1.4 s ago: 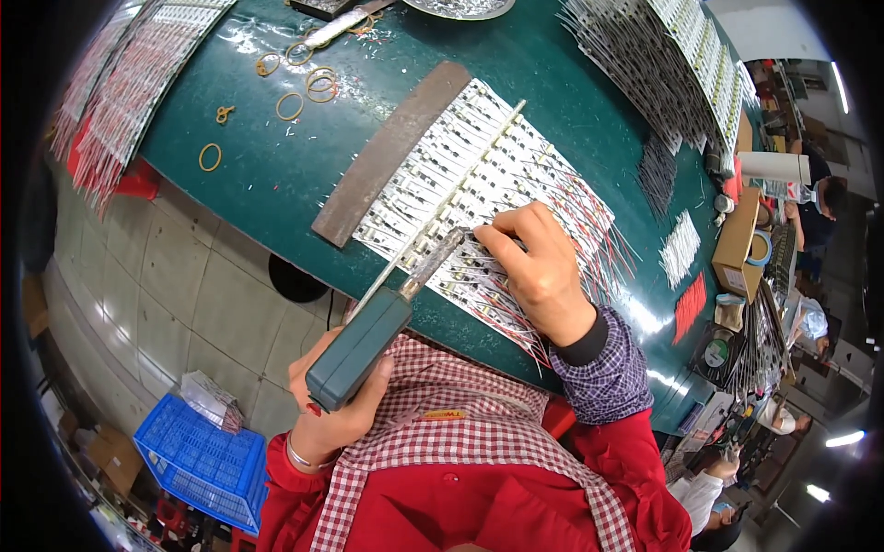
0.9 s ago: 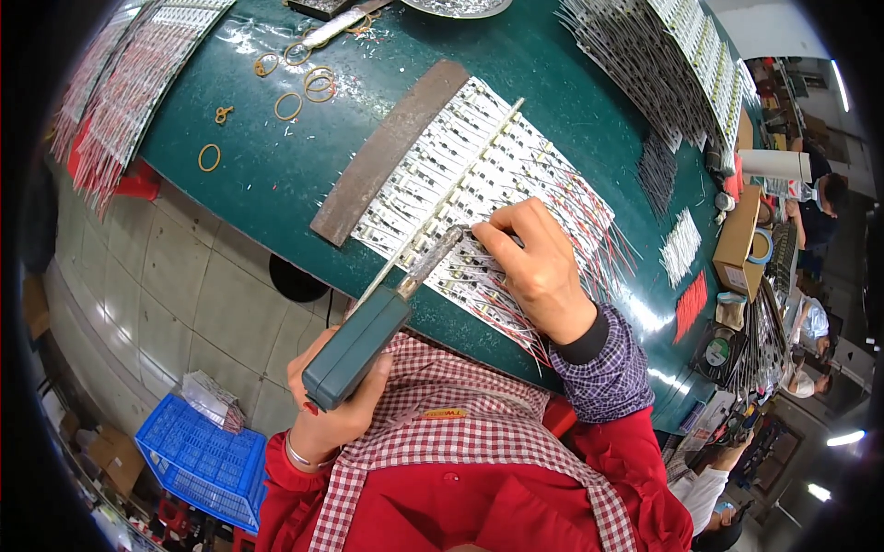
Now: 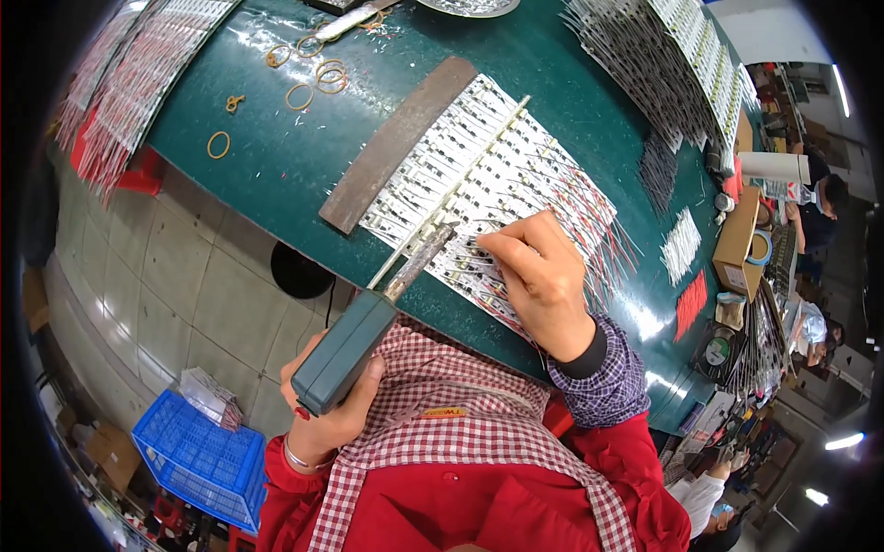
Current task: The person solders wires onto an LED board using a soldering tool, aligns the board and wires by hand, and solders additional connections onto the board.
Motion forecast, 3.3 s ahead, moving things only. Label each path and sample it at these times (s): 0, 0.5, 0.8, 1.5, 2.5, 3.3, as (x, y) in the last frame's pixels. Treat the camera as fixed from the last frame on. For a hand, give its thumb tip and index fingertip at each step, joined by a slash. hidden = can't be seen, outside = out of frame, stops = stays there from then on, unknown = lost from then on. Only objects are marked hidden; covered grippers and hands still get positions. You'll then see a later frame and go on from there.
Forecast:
dark green soldering gun: (356, 337) (364, 339) (367, 338) (351, 343) (360, 350) (338, 355)
left hand: (376, 364)/(364, 341) (380, 365)/(369, 342) (381, 365)/(370, 344) (374, 370)/(361, 349) (375, 377)/(362, 356) (361, 381)/(348, 362)
right hand: (502, 258)/(488, 240) (504, 258)/(486, 240) (502, 258)/(485, 239) (528, 269)/(515, 249) (490, 270)/(475, 253) (540, 298)/(526, 277)

